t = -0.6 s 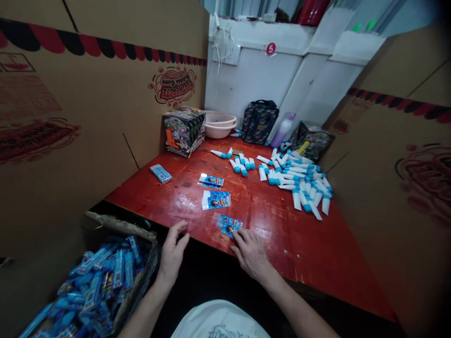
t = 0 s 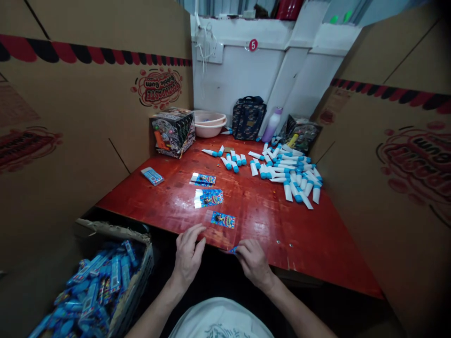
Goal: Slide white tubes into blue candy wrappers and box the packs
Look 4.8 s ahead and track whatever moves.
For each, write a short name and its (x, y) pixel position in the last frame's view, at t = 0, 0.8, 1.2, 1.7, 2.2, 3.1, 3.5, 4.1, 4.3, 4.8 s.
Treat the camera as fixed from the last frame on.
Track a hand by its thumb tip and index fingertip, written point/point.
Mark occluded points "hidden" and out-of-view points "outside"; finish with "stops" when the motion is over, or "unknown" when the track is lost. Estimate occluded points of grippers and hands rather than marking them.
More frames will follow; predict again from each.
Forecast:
white tube with blue cap: (288, 191) (288, 191) (288, 191) (288, 191) (288, 191) (280, 189) (252, 207) (245, 231) (244, 232) (239, 231)
blue candy wrapper: (233, 250) (248, 220) (253, 210) (242, 206) (243, 217) (236, 202) (233, 208) (225, 217) (226, 218) (223, 215)
left hand: (206, 239)/(207, 229) (252, 219)/(249, 221) (251, 200)/(248, 210) (239, 197)/(239, 206) (243, 209)/(242, 213) (234, 198)/(233, 209) (230, 201)/(231, 206) (220, 209)/(222, 213) (220, 210)/(221, 214) (225, 211)/(230, 211)
right hand: (240, 249)/(235, 250) (252, 221)/(254, 232) (265, 200)/(267, 208) (274, 194)/(273, 190) (245, 207)/(246, 215) (280, 194)/(279, 187) (256, 219)/(253, 206) (253, 241)/(246, 225) (255, 243)/(243, 226) (248, 239)/(240, 224)

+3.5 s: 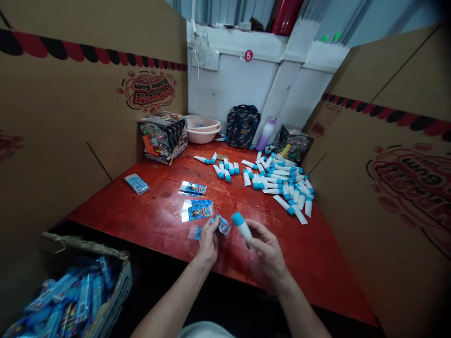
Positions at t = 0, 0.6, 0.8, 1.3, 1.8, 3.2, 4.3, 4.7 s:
white tube with blue cap: (242, 227) (233, 256) (232, 259) (226, 256) (219, 243) (103, 262) hidden hidden
blue candy wrapper: (222, 225) (213, 237) (214, 238) (210, 235) (207, 229) (113, 257) hidden hidden
blue candy wrapper: (196, 233) (196, 233) (196, 233) (196, 233) (196, 233) (204, 237) (227, 234) (242, 223)
left hand: (219, 218)/(220, 223) (208, 227)/(210, 231) (207, 229)/(209, 233) (212, 231)/(218, 230) (210, 227)/(218, 229) (129, 262)/(124, 253) (231, 231)/(230, 240) (248, 220)/(248, 231)
right hand: (246, 240)/(243, 224) (242, 267)/(235, 248) (244, 269)/(231, 250) (237, 264)/(228, 248) (229, 250)/(226, 237) (210, 244)/(208, 245) (234, 236)/(233, 245) (249, 224)/(246, 233)

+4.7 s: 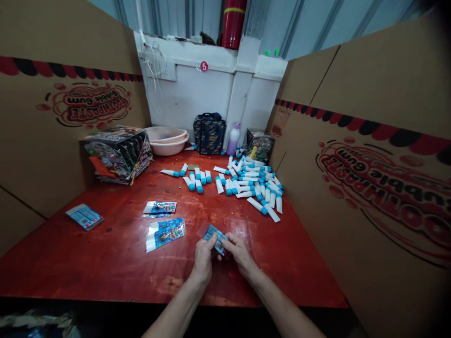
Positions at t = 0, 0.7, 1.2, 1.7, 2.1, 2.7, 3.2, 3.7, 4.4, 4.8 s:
blue candy wrapper: (215, 238) (212, 230) (198, 241) (192, 255) (176, 258) (189, 257) (180, 262) (167, 271) hidden hidden
white tube with blue cap: (256, 206) (251, 201) (238, 229) (219, 258) (211, 266) (200, 260) (190, 261) (176, 263) hidden hidden
blue candy wrapper: hidden hidden hidden hidden hidden hidden hidden hidden (166, 244) (180, 271)
left hand: (220, 234)/(221, 246) (212, 224)/(214, 239) (198, 231)/(200, 238) (195, 246)/(198, 254) (189, 255)/(191, 253) (199, 258)/(204, 257) (182, 249)/(185, 249) (177, 264)/(178, 262) unknown
right hand: (221, 239)/(221, 247) (243, 211)/(244, 210) (235, 233)/(236, 219) (211, 270)/(221, 253) (203, 278)/(210, 260) (206, 265)/(203, 266) (198, 274)/(200, 281) (183, 284)/(188, 294) (171, 253)/(166, 248) (188, 275)/(186, 277)

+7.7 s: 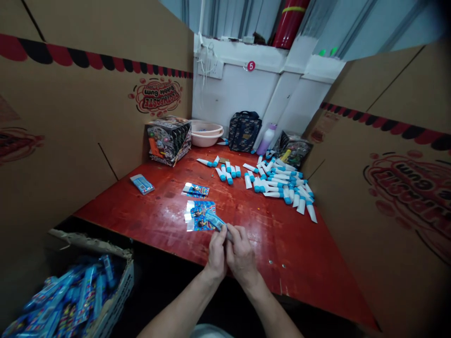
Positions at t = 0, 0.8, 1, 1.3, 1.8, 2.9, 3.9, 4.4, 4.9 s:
blue candy wrapper: (215, 221) (196, 235) (192, 239) (188, 237) (54, 281) hidden hidden hidden hidden
white tube with blue cap: (225, 232) (195, 242) (189, 243) (185, 238) (52, 281) hidden hidden hidden hidden
blue candy wrapper: hidden hidden hidden (199, 228) (200, 226) (215, 216) (185, 201) (167, 220) (184, 236)
white tube with blue cap: (221, 174) (221, 174) (221, 174) (221, 174) (221, 174) (221, 174) (218, 188) (231, 207) (227, 238)
left hand: (224, 225)/(227, 229) (191, 224)/(196, 224) (189, 230)/(194, 229) (190, 233)/(192, 233) (73, 279)/(58, 273) (217, 211)/(215, 217) (189, 201)/(190, 204) (171, 217)/(171, 221) (181, 228)/(185, 233)
right hand: (230, 237)/(225, 224) (206, 255)/(208, 252) (200, 254)/(201, 255) (197, 253)/(194, 254) (209, 230)/(207, 230) (219, 214)/(218, 226) (223, 191)/(217, 186) (235, 205)/(227, 203) (223, 246)/(219, 242)

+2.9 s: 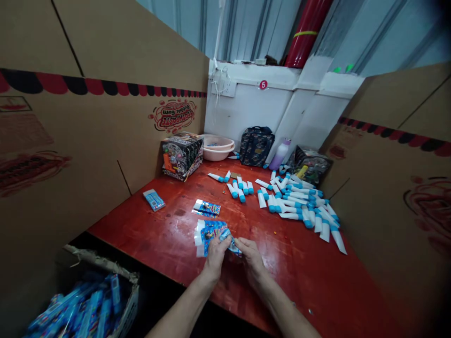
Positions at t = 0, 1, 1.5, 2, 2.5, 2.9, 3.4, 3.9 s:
blue candy wrapper: (231, 243) (198, 222) (179, 244) (197, 267) (200, 277) (201, 268) (195, 267) (197, 253)
white tube with blue cap: (232, 191) (231, 206) (245, 228) (243, 271) (225, 279) (225, 274) (215, 273) (206, 269)
left hand: (233, 236)/(230, 242) (202, 221)/(203, 225) (183, 239)/(183, 244) (194, 255)/(198, 261) (197, 260)/(201, 263) (196, 255)/(201, 255) (197, 256)/(206, 255) (204, 257)/(213, 264)
right hand: (234, 239)/(233, 253) (237, 209)/(230, 204) (251, 227)/(241, 223) (241, 281)/(236, 276) (233, 291)/(226, 269) (235, 287)/(227, 265) (223, 285)/(217, 267) (207, 282)/(210, 296)

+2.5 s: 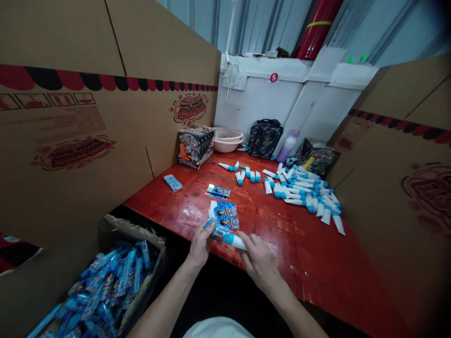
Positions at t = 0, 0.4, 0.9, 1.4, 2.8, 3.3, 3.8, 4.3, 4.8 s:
blue candy wrapper: (218, 231) (218, 228) (214, 227) (215, 219) (115, 250) hidden hidden hidden hidden
white tube with blue cap: (235, 241) (236, 238) (227, 236) (220, 232) (115, 250) hidden hidden hidden hidden
blue candy wrapper: (228, 223) (228, 223) (228, 223) (228, 223) (225, 227) (229, 241) (246, 241) (245, 221) (234, 201)
left hand: (215, 223)/(218, 226) (213, 220)/(216, 222) (214, 221)/(221, 222) (219, 222)/(227, 228) (132, 257)/(121, 249) (201, 245)/(204, 235) (241, 247)/(242, 236) (247, 219)/(247, 221) (237, 195)/(235, 200)
right hand: (242, 248)/(237, 232) (244, 246)/(238, 230) (234, 245)/(229, 232) (222, 241)/(223, 253) (232, 229)/(231, 231) (235, 251)/(231, 239) (248, 246)/(244, 244) (247, 226)/(246, 232) (236, 199)/(235, 211)

